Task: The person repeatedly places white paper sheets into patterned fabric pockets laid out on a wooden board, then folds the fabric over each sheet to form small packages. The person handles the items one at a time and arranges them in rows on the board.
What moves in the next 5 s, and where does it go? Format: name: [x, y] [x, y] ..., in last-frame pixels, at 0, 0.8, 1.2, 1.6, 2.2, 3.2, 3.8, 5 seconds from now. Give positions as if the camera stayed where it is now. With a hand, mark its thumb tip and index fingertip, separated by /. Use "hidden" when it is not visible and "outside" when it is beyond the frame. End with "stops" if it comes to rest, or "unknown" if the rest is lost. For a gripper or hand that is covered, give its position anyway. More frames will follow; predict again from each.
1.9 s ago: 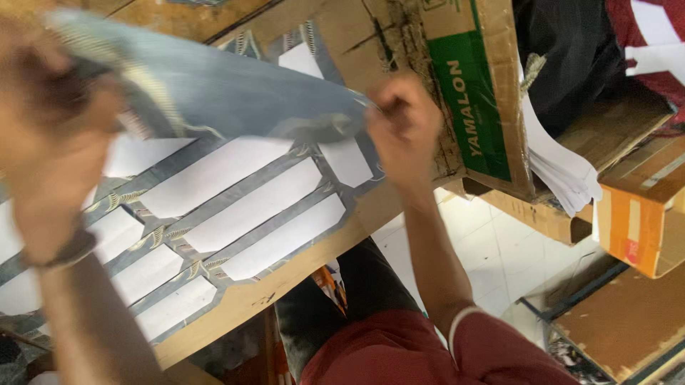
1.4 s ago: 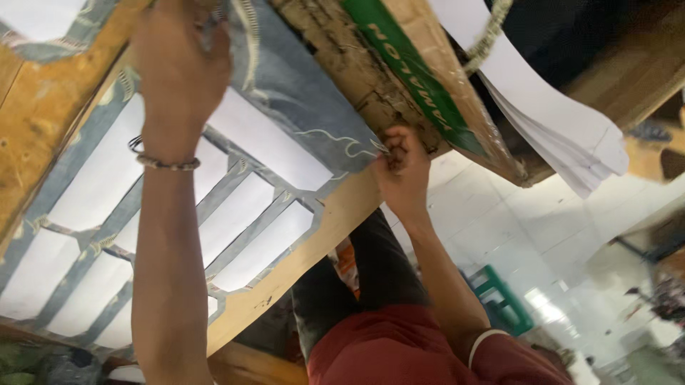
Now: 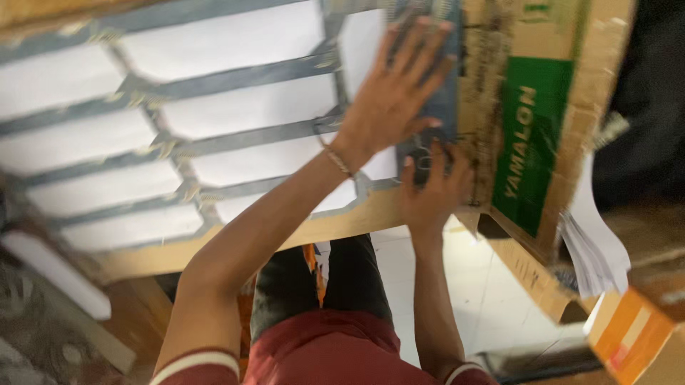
white paper strip with clipped corners: [59, 276] [4, 244] [21, 247] [32, 253] [198, 358] [420, 139] [397, 128] [423, 118]
left hand: [453, 125]/[469, 42] [40, 245]/outside [57, 245]/outside [55, 263]/[18, 254] [203, 346]/[210, 313] [405, 63]/[407, 55] unknown
right hand: [410, 160]/[436, 143] [331, 134]/[338, 119] [308, 138]/[316, 118] [317, 167]/[317, 148] [212, 383]/[194, 340] [415, 205]/[409, 201] [409, 193]/[403, 202] [416, 183]/[411, 195]

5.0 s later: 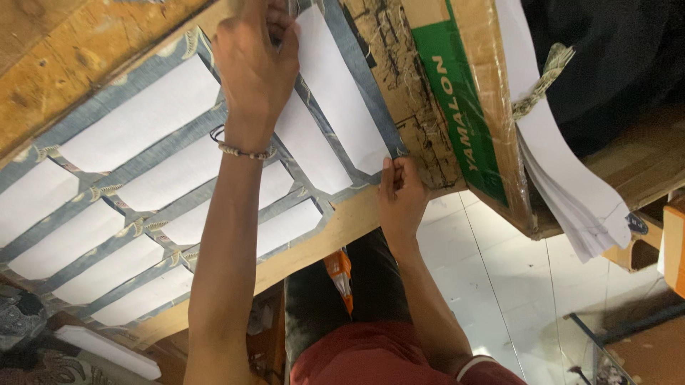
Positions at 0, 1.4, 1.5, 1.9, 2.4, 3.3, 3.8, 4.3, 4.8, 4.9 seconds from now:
blue-grey patterned fabric: [193, 198] [193, 198] [193, 198] [193, 198] [193, 198] [108, 215] [45, 287] outside outside outside
white paper strip with clipped corners: [340, 91] [357, 108] [358, 106] [358, 106] [358, 106] [312, 67] [262, 157] [226, 289] outside outside
brown cardboard board: [219, 198] [219, 198] [219, 198] [219, 198] [219, 198] [225, 153] [185, 165] [149, 230] [119, 347] [99, 378]
left hand: outside [347, 95]/[328, 41] [361, 125]/[335, 59] [367, 155]/[337, 84] [370, 146]/[344, 65] [144, 255]/[103, 261] [86, 346]/[114, 325] outside/[51, 374] outside outside
right hand: [385, 159]/[386, 173] [448, 216]/[459, 211] [450, 216]/[465, 207] [439, 212]/[454, 197] [452, 207]/[456, 193] [418, 157]/[423, 133] [401, 159]/[401, 158] [390, 195]/[390, 196] [387, 255]/[381, 221] [378, 268]/[366, 231]

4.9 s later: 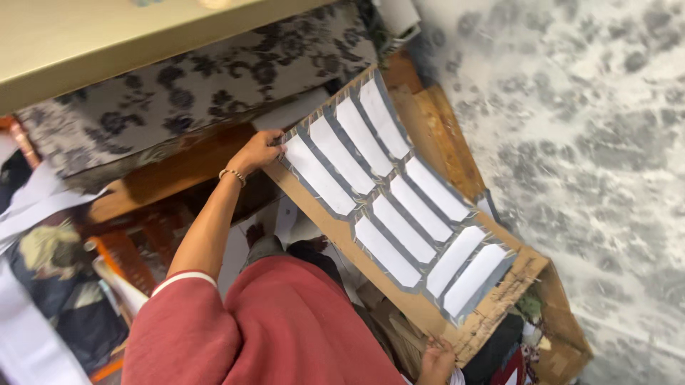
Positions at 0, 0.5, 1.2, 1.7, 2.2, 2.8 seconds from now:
blue-grey patterned fabric: [387, 196] [244, 107] [144, 46] [131, 46] hidden hidden
white paper strip with clipped corners: [474, 279] [385, 105] hidden hidden hidden hidden
brown cardboard board: [394, 212] [263, 118] [174, 51] [163, 59] [163, 59] hidden
heat press lid with green-grip lever: [128, 37] [128, 37] [128, 37] [128, 37] outside outside
left hand: [295, 144]/[296, 137] [103, 149]/[105, 142] outside [64, 122]/[23, 126] [199, 75]/[169, 54] [289, 59]/[256, 15]
right hand: [446, 324]/[452, 316] [406, 169]/[410, 163] outside outside outside [238, 73]/[225, 48]

